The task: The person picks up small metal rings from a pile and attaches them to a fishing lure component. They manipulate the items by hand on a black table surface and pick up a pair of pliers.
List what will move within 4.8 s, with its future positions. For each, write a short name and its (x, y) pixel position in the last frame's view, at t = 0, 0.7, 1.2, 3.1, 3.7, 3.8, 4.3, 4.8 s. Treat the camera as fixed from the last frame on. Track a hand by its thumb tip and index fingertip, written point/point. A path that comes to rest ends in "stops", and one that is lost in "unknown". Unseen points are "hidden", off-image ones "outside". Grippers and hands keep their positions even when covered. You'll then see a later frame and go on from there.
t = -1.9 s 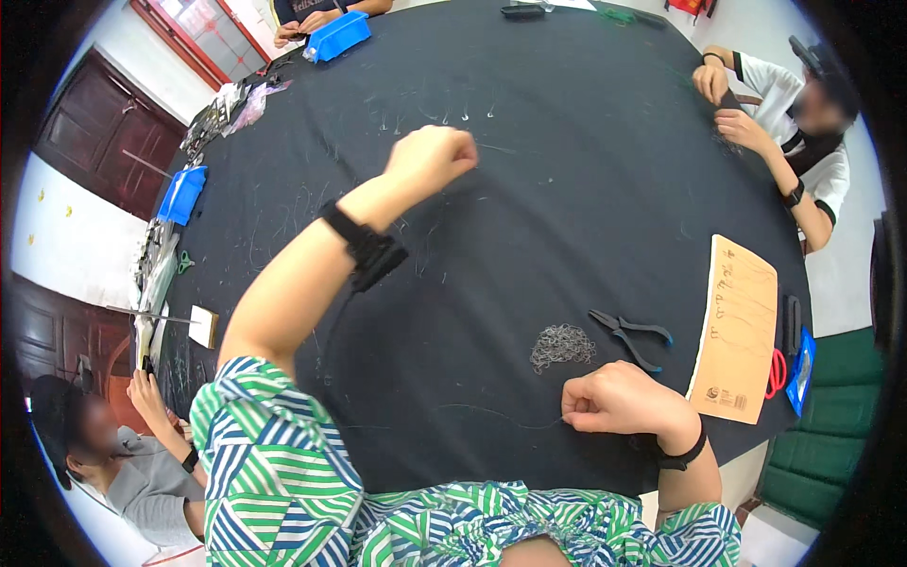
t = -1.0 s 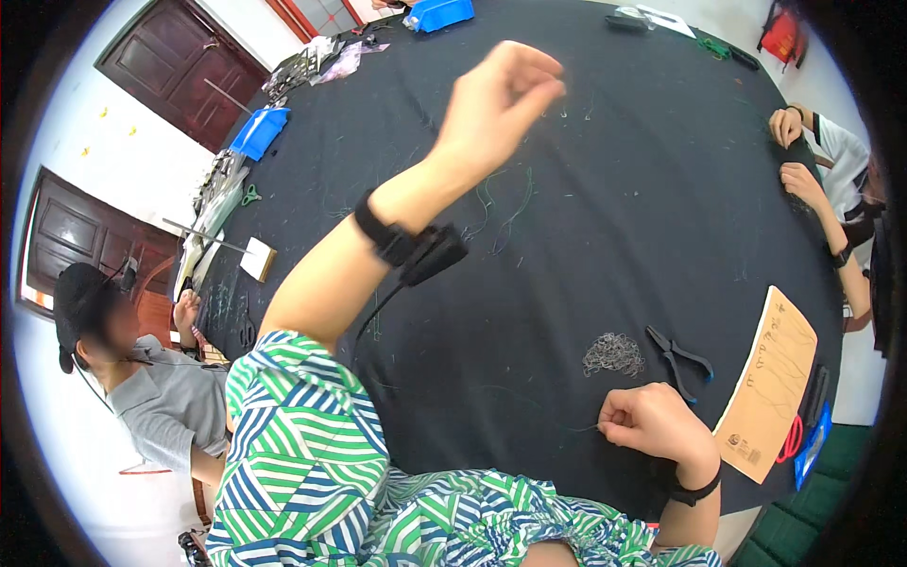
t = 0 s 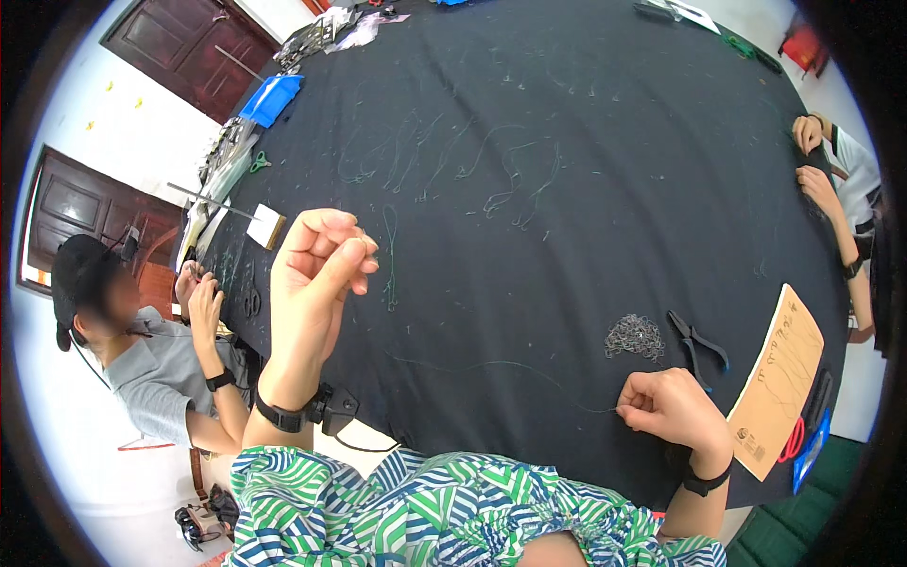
green line with hook: (371, 255) (363, 150) (375, 103) hidden hidden hidden hidden hidden
curved green line rig: (546, 184) (546, 184) (546, 184) (391, 169) (364, 279) (364, 279) (364, 279) (372, 261)
left hand: (353, 241)/(347, 220) (333, 120)/(332, 104) (362, 89)/(360, 83) (396, 132)/(397, 135) (252, 210)/(260, 214) (254, 221)/(262, 224) (367, 228)/(361, 225) (383, 217)/(376, 216)

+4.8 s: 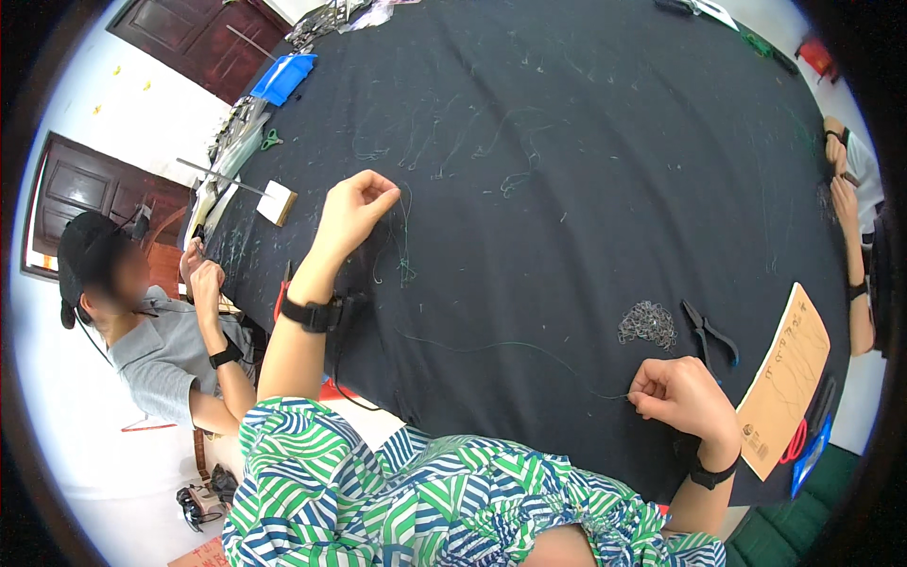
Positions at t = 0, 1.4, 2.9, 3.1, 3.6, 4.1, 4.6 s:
long green fishing line: (510, 343) (529, 346) (522, 340) (519, 341) (521, 346) stops
curved green line rig: (385, 238) hidden (331, 231) stops
tangled green line rig: (519, 173) (521, 162) (266, 169) (285, 145) (317, 113) hidden hidden
left hand: (397, 195)/(389, 194) (507, 142)/(500, 131) (255, 143)/(263, 144) (280, 124)/(282, 129) (309, 82)/(312, 88) (290, 83)/(293, 90) (373, 73)/(366, 66)

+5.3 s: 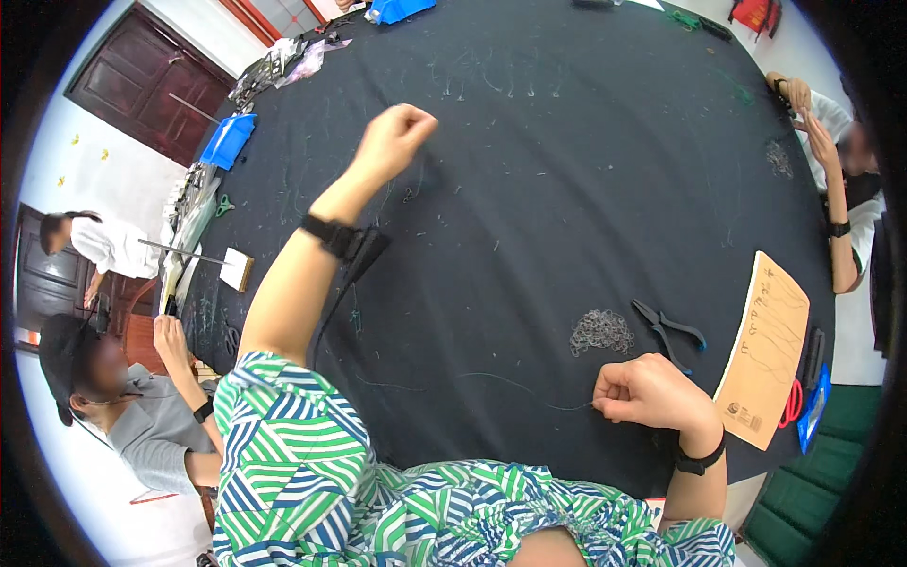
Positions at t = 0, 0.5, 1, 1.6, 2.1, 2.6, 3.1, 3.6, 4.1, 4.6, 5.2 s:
long green fishing line: (482, 374) (478, 372) (480, 373) (484, 373) (483, 368) (482, 372) (496, 370) (488, 373) (494, 373) (486, 372) (515, 389)
looped green line rig: (351, 289) (351, 289) (351, 289) (351, 289) (351, 289) (351, 289) (351, 289) (356, 281) (249, 350) (297, 292) (308, 285)
left hand: (429, 125)/(422, 125) (207, 172)/(212, 168) (233, 187)/(235, 188) (242, 164)/(232, 159) (402, 379)/(400, 360) (362, 297)/(352, 280) (341, 337)/(338, 327) (338, 234)/(335, 231) (226, 329)/(229, 327) (292, 246)/(290, 245) (448, 343)/(453, 310)
right hand: (601, 408)/(605, 402) (608, 406)/(612, 403) (611, 403)/(616, 402) (607, 404)/(612, 404) (608, 407)/(612, 402) (613, 402)/(616, 398) (635, 393)/(637, 390) (633, 395)/(634, 394) (634, 396)/(635, 393) (632, 394)/(634, 393) (623, 395)/(628, 390)

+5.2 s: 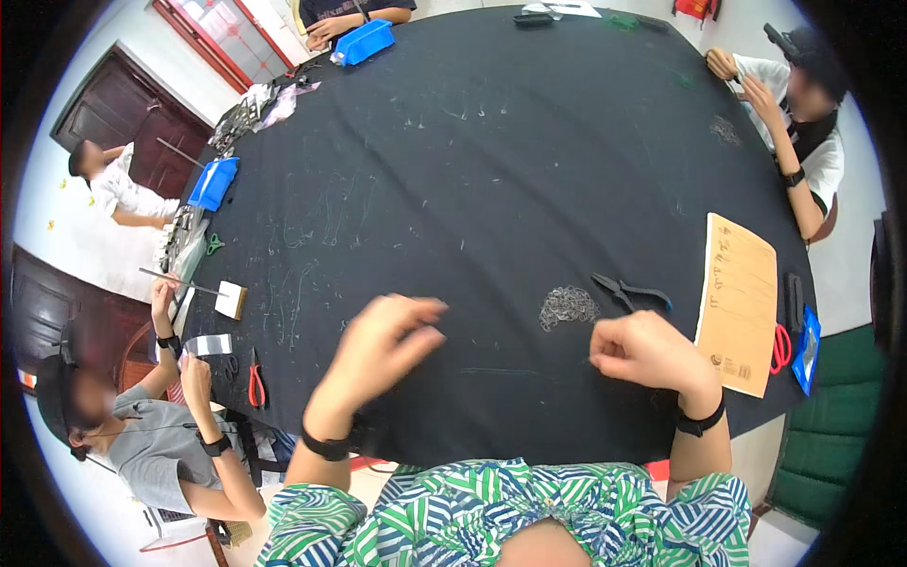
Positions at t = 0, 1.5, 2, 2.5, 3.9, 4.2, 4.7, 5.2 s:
long green fishing line: (496, 371) (554, 340) (549, 343) (514, 295) (544, 339) (545, 342) (553, 341) (553, 338)
left hand: (428, 335)/(429, 305) (549, 341)/(544, 343) (534, 342)/(528, 342) (498, 299)/(496, 302) (536, 334)/(533, 338) (536, 337)/(534, 339) (546, 337)/(543, 341) (547, 336)/(545, 340)
right hand: (599, 360)/(604, 355) (573, 347)/(580, 339) (614, 328)/(618, 322) (611, 322)/(615, 316) (622, 303)/(626, 299) (609, 318)/(613, 312) (611, 315)/(615, 308) (607, 313)/(605, 307)

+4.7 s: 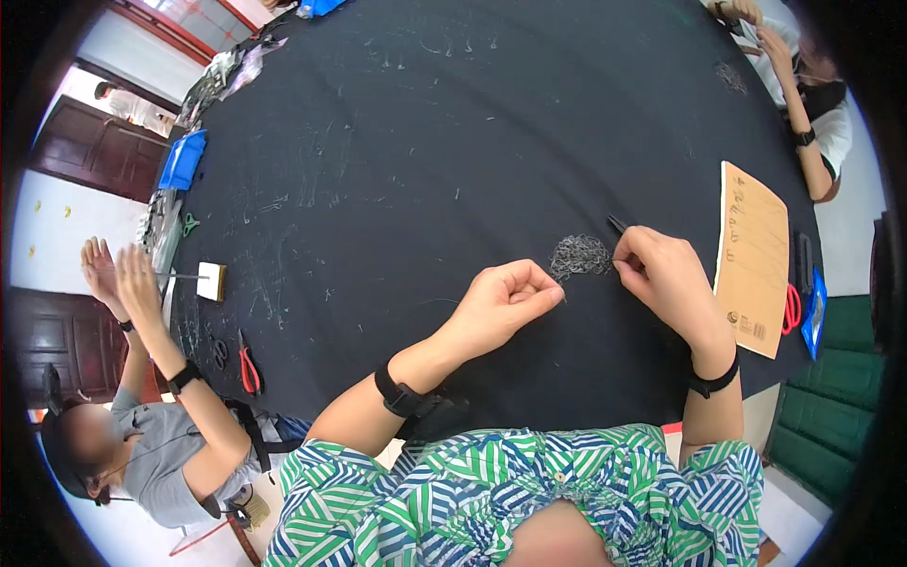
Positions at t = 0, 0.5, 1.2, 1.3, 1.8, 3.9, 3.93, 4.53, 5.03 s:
small metal hook: (614, 264) (603, 262) (562, 281) (560, 286) (565, 288) (562, 293) (561, 293) (561, 300) (556, 289)
right hand: (625, 268)/(629, 261) (621, 267)/(619, 260) (583, 286)/(581, 279) (579, 289)/(578, 282) (578, 294)/(583, 284) (576, 297)/(580, 295) (575, 299)/(580, 296) (577, 310)/(582, 300) (576, 297)/(577, 290)

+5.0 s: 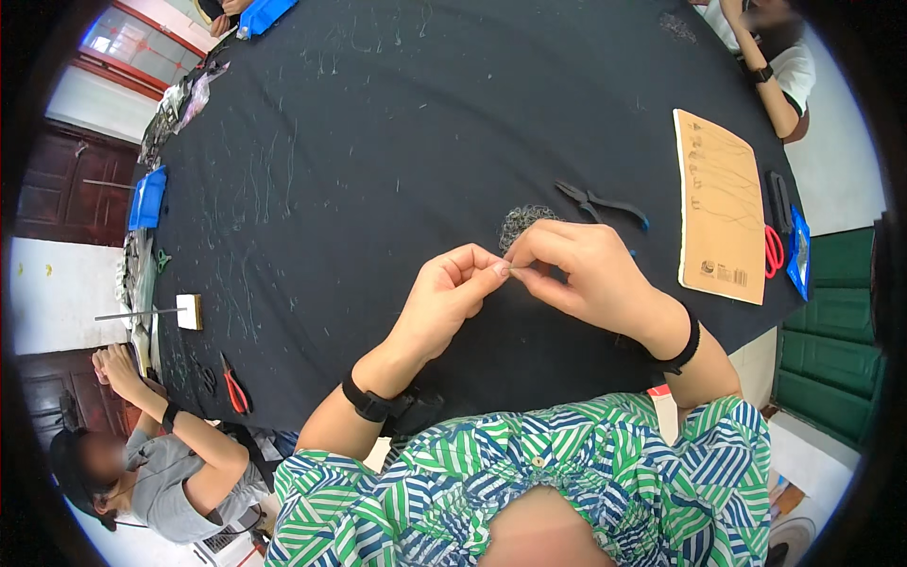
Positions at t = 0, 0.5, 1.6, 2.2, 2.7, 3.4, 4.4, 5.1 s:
long green fishing line: (509, 269) (512, 277) (506, 277) (509, 274) (509, 277) (510, 224) (537, 184) (517, 232)
small metal hook: (509, 268) (514, 275) (508, 277) (511, 273) (511, 275) (511, 216) (456, 219) (487, 250)
left hand: (502, 267)/(507, 272) (505, 272)/(508, 282) (501, 272)/(498, 283) (498, 273)/(495, 281) (503, 277)/(501, 282) (496, 216)/(509, 226) (447, 220)/(447, 227) (479, 251)/(473, 258)
right hand: (530, 273)/(530, 266) (527, 286)/(536, 277) (521, 285)/(520, 268) (527, 279)/(531, 271) (527, 283)/(531, 272) (509, 309)/(471, 255) (659, 135)/(651, 149) (565, 211)/(557, 205)

